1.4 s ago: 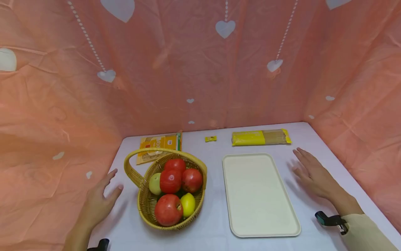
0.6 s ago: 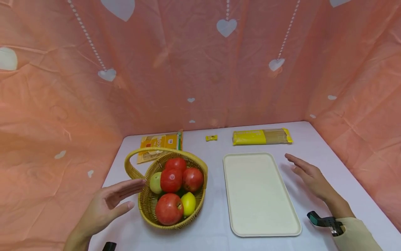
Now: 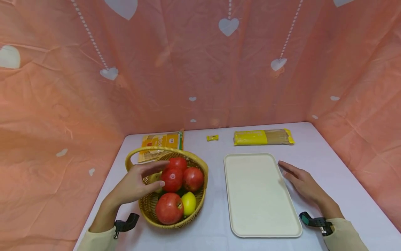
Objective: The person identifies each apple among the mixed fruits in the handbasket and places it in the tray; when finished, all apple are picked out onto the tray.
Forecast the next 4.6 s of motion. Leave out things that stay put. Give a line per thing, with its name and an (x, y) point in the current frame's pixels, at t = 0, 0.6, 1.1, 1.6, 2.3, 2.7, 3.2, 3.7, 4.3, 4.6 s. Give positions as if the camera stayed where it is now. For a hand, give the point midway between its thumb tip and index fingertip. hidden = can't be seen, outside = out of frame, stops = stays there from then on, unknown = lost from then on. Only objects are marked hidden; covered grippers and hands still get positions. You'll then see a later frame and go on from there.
red apple: (172, 180) (172, 179) (172, 177) (165, 174) (182, 191) (203, 194) (228, 193) (252, 191) (263, 174) (269, 174)
left hand: (164, 173) (175, 176) (174, 175) (165, 172) (177, 188) (200, 190) (226, 190) (250, 189) (262, 170) (268, 170)

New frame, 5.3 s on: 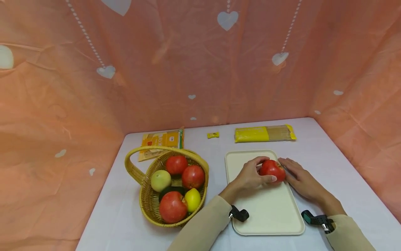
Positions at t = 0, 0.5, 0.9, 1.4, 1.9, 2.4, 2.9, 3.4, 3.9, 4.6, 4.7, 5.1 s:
red apple: (173, 207) (173, 207) (173, 207) (173, 207) (173, 207) (173, 207) (173, 207) (172, 205) (175, 204) (175, 194) (177, 195) (185, 198)
left hand: (271, 170) (268, 174) (270, 175) (266, 174) (249, 202) (192, 206) (170, 193) (177, 204) (178, 207) (177, 194) (177, 195) (185, 197)

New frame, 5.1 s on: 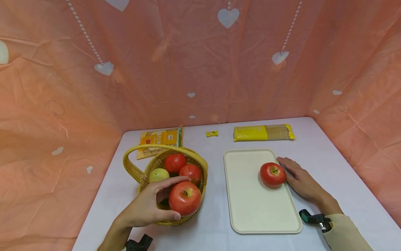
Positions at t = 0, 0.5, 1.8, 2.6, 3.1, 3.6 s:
red apple: (185, 198) (206, 203) (252, 192) (250, 177) stops
left hand: (184, 196) (203, 202) (251, 189) (250, 175) (248, 172) (245, 173)

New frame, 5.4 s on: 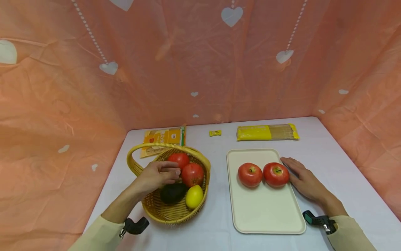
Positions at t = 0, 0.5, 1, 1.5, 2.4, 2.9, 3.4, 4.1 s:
red apple: (192, 174) (192, 174) (196, 175) (196, 178) (195, 177) (189, 171) (190, 181) (220, 196)
left hand: (178, 171) (186, 170) (193, 172) (193, 174) (194, 177) (188, 170) (187, 179) (217, 193)

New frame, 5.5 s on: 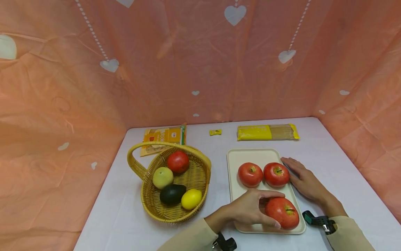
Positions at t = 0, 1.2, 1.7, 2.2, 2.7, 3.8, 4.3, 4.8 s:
red apple: (283, 213) (290, 212) stops
left hand: (280, 210) (288, 210) (285, 208) (271, 214) (216, 196) (173, 155) (182, 157) (180, 158)

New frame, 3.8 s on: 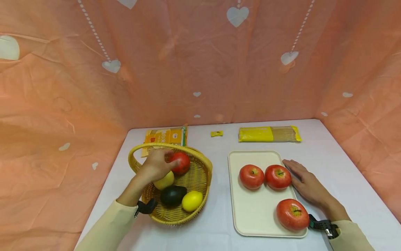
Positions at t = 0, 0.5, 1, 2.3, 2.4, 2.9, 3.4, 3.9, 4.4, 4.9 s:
red apple: (180, 163) (184, 164) (182, 164) (182, 165) (181, 170) (202, 197) (239, 207) (256, 212) stops
left hand: (175, 157) (183, 158) (181, 159) (180, 166) (180, 169) (200, 195) (237, 206) (255, 210) (258, 210) (256, 207)

